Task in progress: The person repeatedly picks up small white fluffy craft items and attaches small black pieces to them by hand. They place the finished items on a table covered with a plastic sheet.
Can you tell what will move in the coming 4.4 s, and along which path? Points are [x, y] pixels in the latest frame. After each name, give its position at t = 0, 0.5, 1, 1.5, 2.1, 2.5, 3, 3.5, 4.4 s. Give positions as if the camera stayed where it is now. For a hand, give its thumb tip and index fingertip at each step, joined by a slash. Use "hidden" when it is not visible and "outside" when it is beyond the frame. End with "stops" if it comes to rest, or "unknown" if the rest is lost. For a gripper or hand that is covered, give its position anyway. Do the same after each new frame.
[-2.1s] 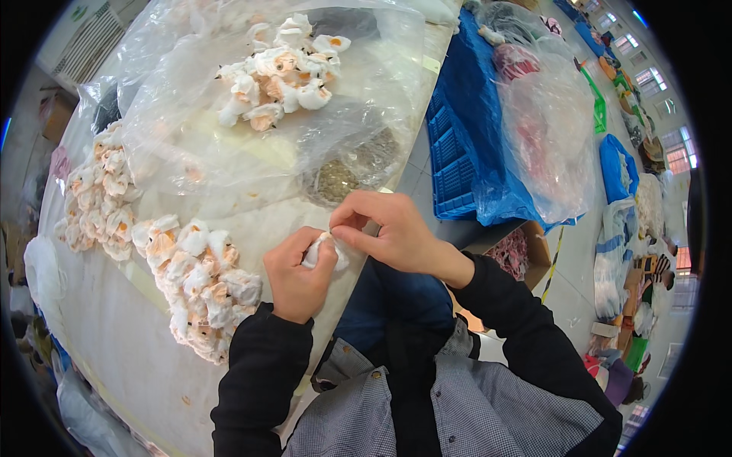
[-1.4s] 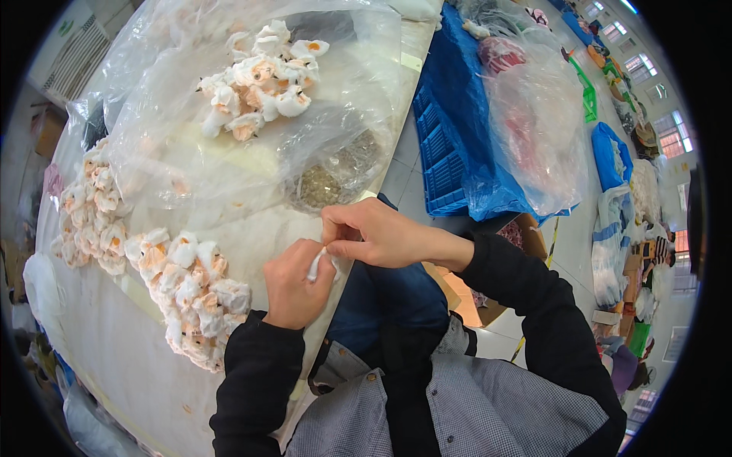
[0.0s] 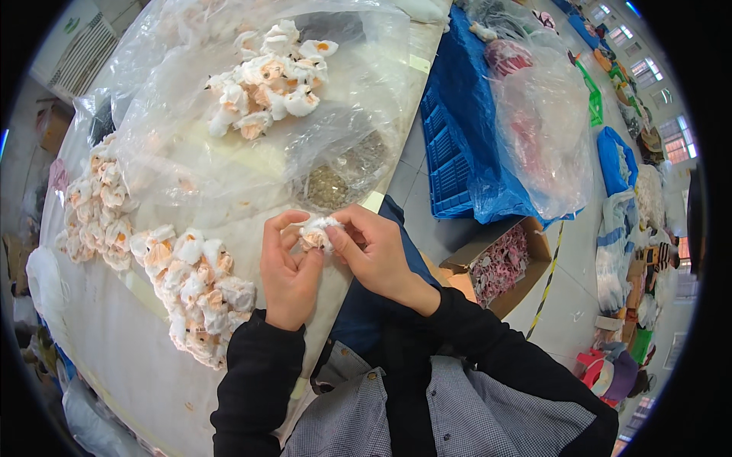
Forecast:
white and peach plush piece: [317, 233] [312, 234] [317, 237] [323, 247] [312, 258] [307, 251] [309, 251] [315, 253] [318, 259]
left hand: [318, 247]/[298, 212] [311, 249]/[309, 230] [316, 247]/[318, 222] [334, 253]/[332, 231] [319, 251]/[318, 246] [307, 244]/[307, 241] [310, 245]/[309, 241] [320, 247]/[319, 241] [325, 252]/[324, 243]
right hand: [329, 232]/[331, 227] [323, 228]/[329, 224] [334, 250]/[334, 239] [338, 244]/[342, 238] [329, 232]/[334, 228] [333, 180]/[340, 176] [332, 181]/[337, 175] [333, 240]/[328, 238] [333, 248]/[338, 241]

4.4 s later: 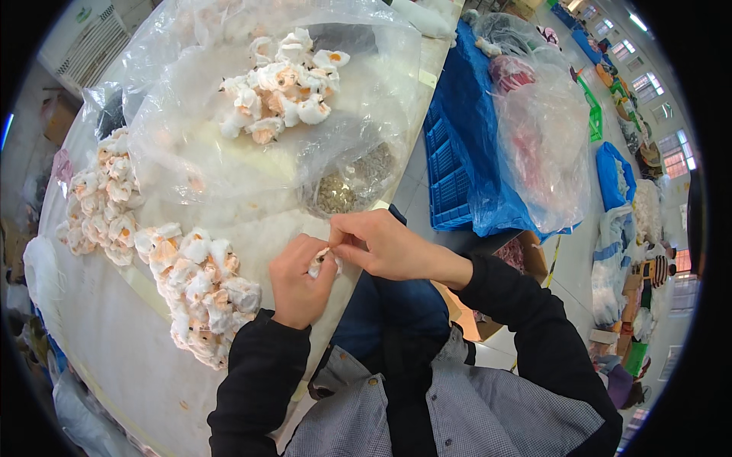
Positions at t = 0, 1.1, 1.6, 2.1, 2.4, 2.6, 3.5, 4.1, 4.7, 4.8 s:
white and peach plush piece: [324, 263] [278, 130] stops
white and peach plush piece: hidden [109, 256] [125, 242] [335, 255] [346, 260] [341, 261] [349, 270] [341, 283] [328, 273] [323, 273]
left hand: [330, 257]/[330, 247] [162, 257]/[156, 232] [131, 237]/[127, 232] [324, 253]/[319, 233] [323, 261]/[327, 245] [324, 261]/[324, 240] [331, 261]/[336, 245] [346, 273]/[345, 268] [316, 259]/[316, 265] [314, 258]/[313, 264]
right hand: [339, 252]/[344, 246] [319, 238]/[315, 237] [312, 257]/[303, 253] [342, 264]/[342, 250] [359, 257]/[356, 246] [354, 255]/[349, 250] [361, 254]/[361, 257] [351, 261]/[354, 261] [507, 293]/[501, 263] [531, 339]/[538, 310]

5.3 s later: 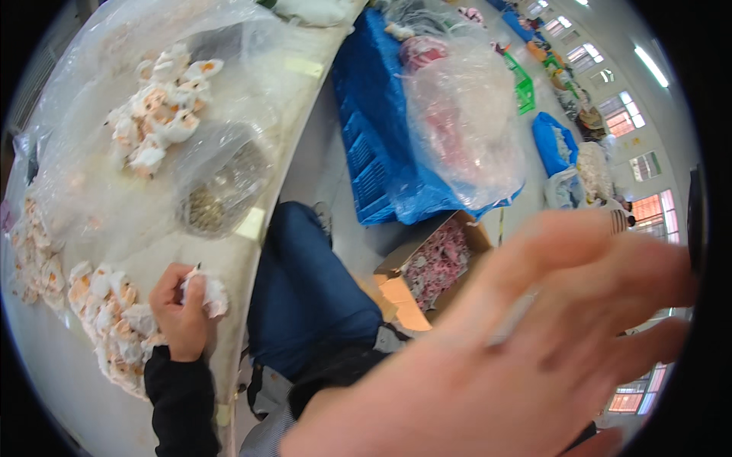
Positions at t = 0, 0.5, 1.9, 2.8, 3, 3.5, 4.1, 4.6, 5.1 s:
white and peach plush piece: [206, 292] [209, 287] [208, 289] [216, 291] [221, 292] stops
left hand: [196, 275]/[199, 283] [202, 274]/[204, 273] [208, 276]/[209, 271] [219, 279]/[219, 276] [223, 282]/[222, 276] [223, 283]/[223, 274] [224, 286]/[223, 276] stops
right hand: [296, 417]/[277, 351] [225, 214]/[231, 206] [204, 252]/[203, 253] [226, 271]/[226, 265] [230, 274]/[229, 268] [231, 278]/[225, 269] [235, 285]/[226, 269] [244, 287]/[234, 278] [239, 283]/[228, 270]

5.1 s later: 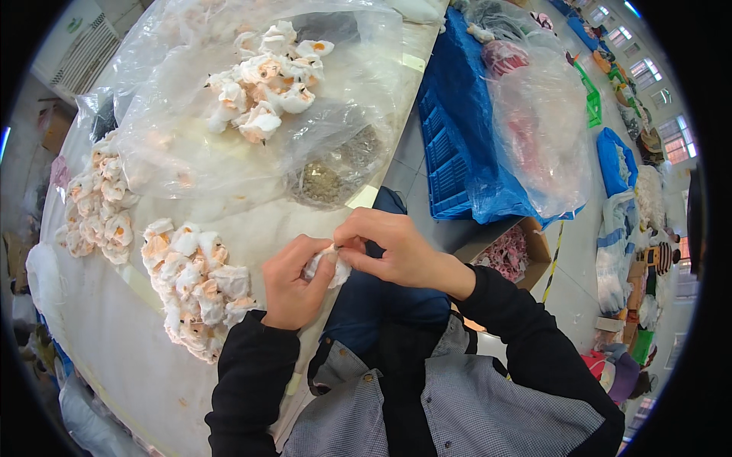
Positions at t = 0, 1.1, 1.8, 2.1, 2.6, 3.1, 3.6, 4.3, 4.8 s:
white and peach plush piece: [328, 266] [322, 224] [319, 232] [312, 234] [313, 232] [312, 234] [317, 235] [320, 233] [330, 259]
left hand: [330, 258]/[330, 247] [318, 253]/[309, 235] [315, 248]/[300, 217] [308, 246]/[305, 229] [311, 241]/[308, 232] [304, 241]/[308, 230] [314, 249]/[305, 223] [319, 246]/[304, 216] [341, 257]/[338, 240]
right hand: [345, 254]/[338, 241] [335, 237]/[333, 212] [327, 229]/[327, 221] [319, 229]/[323, 224] [323, 226]/[328, 221] [320, 227]/[326, 226] [342, 237]/[341, 228] [336, 238]/[342, 229] [340, 239]/[344, 241]

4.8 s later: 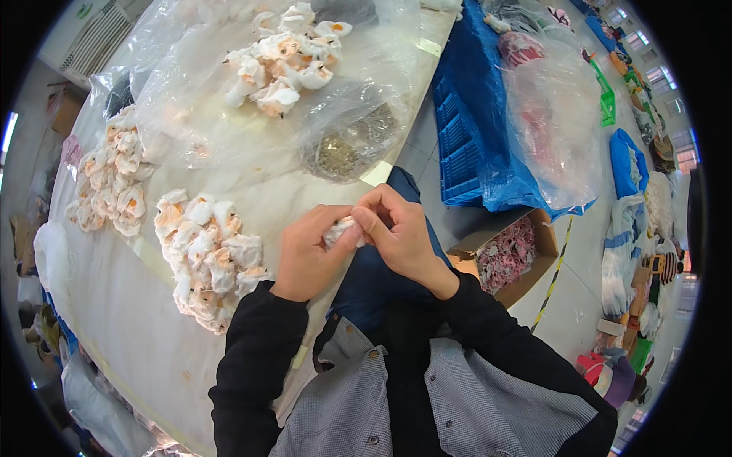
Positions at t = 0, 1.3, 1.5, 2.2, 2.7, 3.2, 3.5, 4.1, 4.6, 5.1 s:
white and peach plush piece: [343, 232] [327, 227] [329, 230] [336, 240] [333, 239] [308, 240] [320, 174] [351, 46] stops
white and peach plush piece: [172, 207] [172, 207] [172, 207] [172, 207] [172, 207] [172, 207] [172, 207] [161, 210] [338, 240] [329, 245]
left hand: [354, 231]/[352, 214] [322, 215]/[323, 212] [324, 215]/[325, 213] [334, 232]/[332, 216] [332, 232]/[333, 220] [299, 240]/[293, 227] [146, 223]/[140, 212] [158, 226]/[146, 207] [331, 227]/[330, 211] [347, 233]/[332, 218]
right hand: [354, 213]/[357, 215] [336, 178]/[336, 175] [332, 202]/[330, 204] [339, 221]/[344, 214] [338, 222]/[343, 215] [317, 205]/[326, 198] [352, 82]/[349, 80] [391, 169]/[383, 164] [356, 225]/[350, 202] [352, 228]/[347, 223]

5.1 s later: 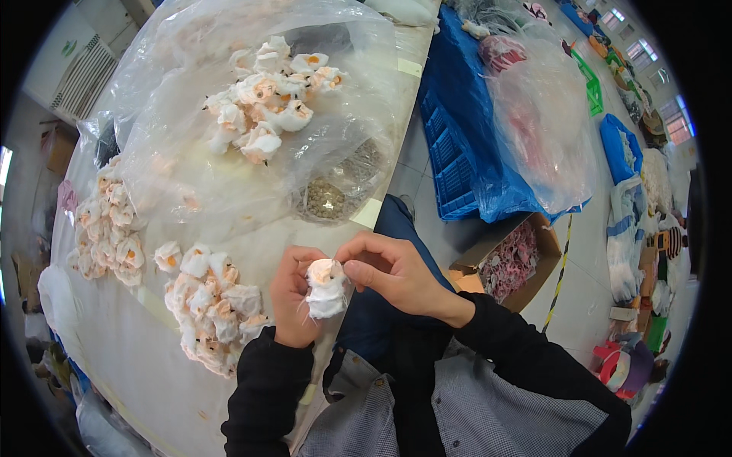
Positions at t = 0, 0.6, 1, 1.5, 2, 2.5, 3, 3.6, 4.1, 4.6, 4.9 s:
white and peach plush piece: [326, 287] [337, 282] [329, 284] [318, 277] [322, 277] [324, 278] [329, 282] [338, 277] hidden hidden hidden
left hand: [342, 275]/[325, 262] [345, 276]/[341, 259] [330, 272]/[330, 276] [314, 264]/[313, 270] [317, 265]/[322, 273] [322, 264]/[323, 270] [331, 271]/[331, 270] [340, 271]/[337, 273] [287, 263]/[290, 267] [255, 256]/[249, 255] [268, 257]/[257, 251]
right hand: [345, 271]/[340, 265] [349, 271]/[350, 262] [340, 259]/[344, 253] [325, 190]/[332, 189] [327, 247]/[322, 247] [330, 260]/[332, 252] [338, 269]/[342, 258] [342, 268]/[345, 262] [286, 265]/[284, 253] [257, 256]/[261, 258] [276, 250]/[278, 251]

